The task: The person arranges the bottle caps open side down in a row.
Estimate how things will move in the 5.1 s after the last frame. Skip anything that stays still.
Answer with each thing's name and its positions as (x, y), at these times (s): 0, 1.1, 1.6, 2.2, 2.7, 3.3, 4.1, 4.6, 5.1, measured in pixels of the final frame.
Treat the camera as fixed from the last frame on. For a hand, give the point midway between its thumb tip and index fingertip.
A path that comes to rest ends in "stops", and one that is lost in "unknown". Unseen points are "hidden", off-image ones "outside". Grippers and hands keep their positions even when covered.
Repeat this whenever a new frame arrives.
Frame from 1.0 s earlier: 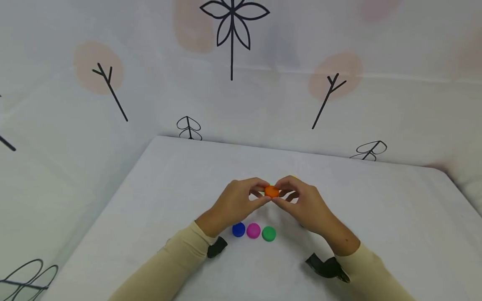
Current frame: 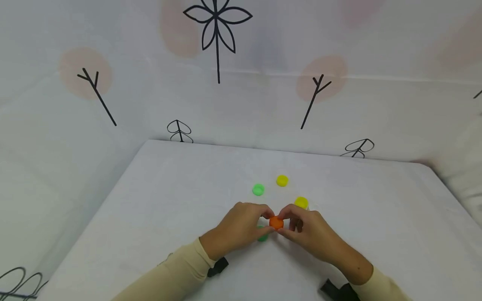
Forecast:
orange bottle cap: (276, 222) (275, 236) stops
left hand: (281, 225) (279, 237) (280, 238) (279, 236) (279, 235) (283, 231) (298, 227) (298, 228) (299, 216)
right hand: (285, 228) (283, 240) (283, 240) (288, 233) (312, 212) (307, 222) (306, 223) (305, 223) (304, 216)

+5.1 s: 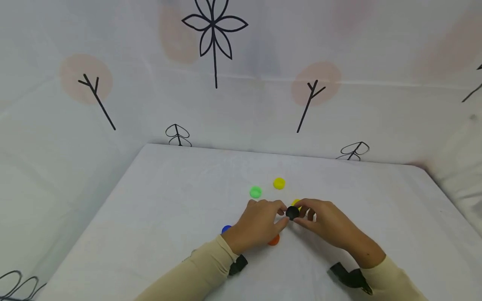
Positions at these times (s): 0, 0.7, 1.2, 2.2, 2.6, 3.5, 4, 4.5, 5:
black bottle cap: (292, 212) (289, 211) (289, 211) (291, 212) (290, 226) (287, 236) stops
left hand: (295, 218) (293, 213) (294, 212) (295, 215) (295, 230) (291, 239) stops
right hand: (300, 217) (299, 216) (297, 212) (298, 216) (299, 231) (297, 240) stops

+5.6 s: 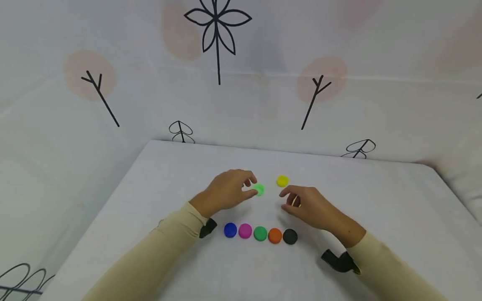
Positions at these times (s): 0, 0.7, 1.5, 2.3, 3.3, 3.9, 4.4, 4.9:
light green bottle cap: (258, 190) (258, 190) (258, 190) (258, 190) (260, 179) stops
left hand: (264, 191) (261, 188) (261, 190) (261, 190) (264, 179) stops
right hand: (288, 205) (271, 192) (267, 192) (266, 192) (267, 183) (268, 178) stops

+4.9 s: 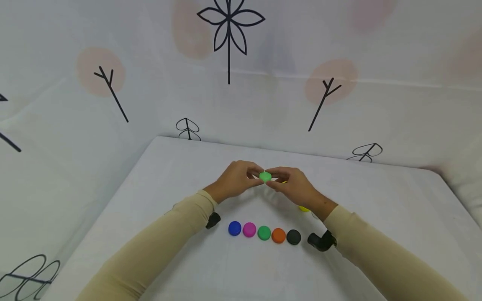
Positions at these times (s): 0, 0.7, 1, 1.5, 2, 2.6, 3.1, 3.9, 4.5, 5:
light green bottle cap: (265, 176) (276, 181) (287, 194) (301, 217) (314, 225) (312, 234) (310, 236) stops
left hand: (270, 178) (282, 183) (293, 196) (306, 220) (322, 227) (321, 237) (318, 241) stops
right hand: (272, 179) (283, 184) (295, 197) (308, 220) (321, 228) (319, 239) stops

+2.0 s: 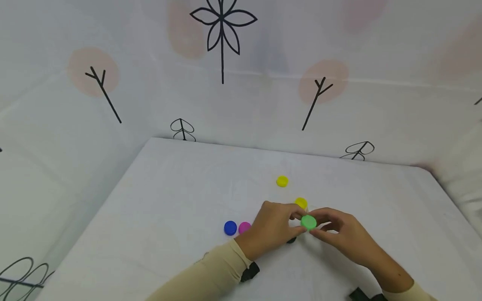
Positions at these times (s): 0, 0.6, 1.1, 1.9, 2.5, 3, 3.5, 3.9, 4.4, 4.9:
light green bottle cap: (308, 222) (307, 231) (304, 234) stops
left hand: (315, 224) (315, 234) (312, 238) (311, 239) (312, 239) (312, 238) (305, 217) (284, 196) (284, 181) (284, 178)
right hand: (315, 225) (313, 236) (311, 237) (311, 238) (311, 238) (310, 238) (313, 232) (318, 213) (305, 191) (295, 181)

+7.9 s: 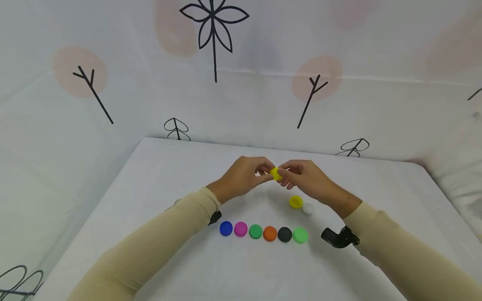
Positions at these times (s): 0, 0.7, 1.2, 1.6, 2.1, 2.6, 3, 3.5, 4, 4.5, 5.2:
yellow bottle cap: (276, 174) (276, 173) (291, 187) (303, 209) (317, 219) (318, 228) (317, 233) (316, 235) stops
left hand: (281, 175) (282, 176) (296, 190) (307, 211) (322, 220) (323, 230) (323, 235) (320, 238) (321, 239) (321, 238) (319, 222)
right hand: (284, 173) (283, 176) (298, 190) (311, 213) (325, 223) (325, 232) (324, 236) (323, 238) (323, 238) (322, 237) (327, 212)

